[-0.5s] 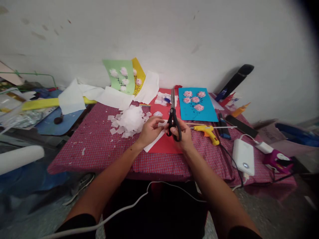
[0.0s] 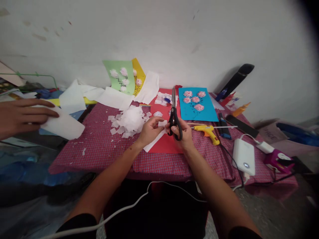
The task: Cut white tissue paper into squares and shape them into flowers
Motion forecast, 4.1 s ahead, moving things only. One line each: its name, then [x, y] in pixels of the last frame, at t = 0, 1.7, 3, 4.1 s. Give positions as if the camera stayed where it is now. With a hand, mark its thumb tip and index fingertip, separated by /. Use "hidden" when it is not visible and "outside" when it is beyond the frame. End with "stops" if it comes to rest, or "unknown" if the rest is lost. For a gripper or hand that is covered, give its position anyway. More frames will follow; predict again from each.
black-handled scissors: [174, 116] [176, 116] [162, 128] [160, 128]
folded white tissue paper strip: [162, 123] [165, 125] [141, 108] [141, 109]
left hand: [165, 127]/[164, 121] [168, 129]/[162, 133] [142, 111]/[139, 110] [140, 108]/[142, 112]
right hand: [172, 128]/[171, 119] [172, 128]/[174, 117] [166, 138]/[160, 129] [166, 134]/[161, 132]

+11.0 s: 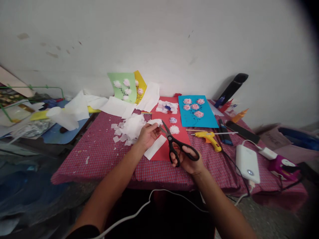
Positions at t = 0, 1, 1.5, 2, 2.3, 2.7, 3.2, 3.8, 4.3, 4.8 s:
left hand: [158, 124]/[157, 125] [160, 126]/[159, 126] [155, 123]/[156, 124] [157, 124]/[157, 124] [157, 123]/[157, 124] [157, 123]/[157, 124] [157, 123]/[156, 124] [159, 125]/[157, 125] [160, 125]/[159, 126] [163, 131]/[163, 130]

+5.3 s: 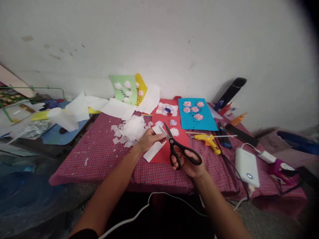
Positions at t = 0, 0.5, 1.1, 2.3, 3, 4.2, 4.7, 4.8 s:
black-handled scissors: [173, 143] [173, 142] [173, 142] [173, 142] [174, 141] [171, 142] [202, 161] [207, 158]
left hand: [165, 135]/[165, 135] [160, 126]/[161, 128] [162, 131]/[161, 125] [161, 128]/[161, 125] [163, 131]/[162, 124] [164, 132]/[162, 124] [161, 129]/[159, 122] [161, 129]/[160, 122]
right hand: [185, 151]/[174, 149] [184, 151]/[174, 149] [184, 151]/[174, 149] [183, 150]/[173, 148] [186, 149]/[175, 147] [181, 152]/[171, 147] [199, 163]/[194, 152] [206, 162]/[203, 152]

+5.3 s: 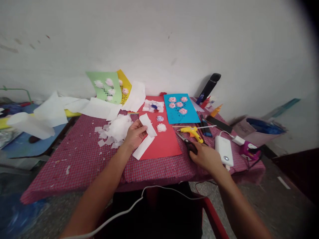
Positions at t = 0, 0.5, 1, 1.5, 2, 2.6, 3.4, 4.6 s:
black-handled scissors: [188, 143] [176, 134] [175, 136] [178, 135] stops
left hand: [148, 128]/[147, 121] [148, 127]/[147, 119] [148, 128]/[147, 119] [148, 132]/[149, 120] [149, 124]/[149, 123] [149, 128]/[148, 125] [144, 120]/[149, 123] [150, 129]/[150, 128]
right hand: [192, 151]/[193, 145] [177, 137]/[181, 135] [176, 142]/[181, 139] [149, 122]/[153, 124] [150, 126]/[150, 125] [152, 127]/[155, 129] [155, 124]/[152, 125] [157, 123]/[154, 120]

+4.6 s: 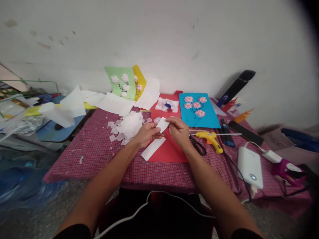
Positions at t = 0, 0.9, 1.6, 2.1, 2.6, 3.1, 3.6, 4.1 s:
right hand: [170, 124]/[167, 121] [166, 122]/[165, 129] [164, 124]/[166, 128] [163, 126]/[168, 130] [162, 128]/[164, 129] [165, 129]/[163, 127] [165, 127]/[163, 129] [163, 128]/[164, 122]

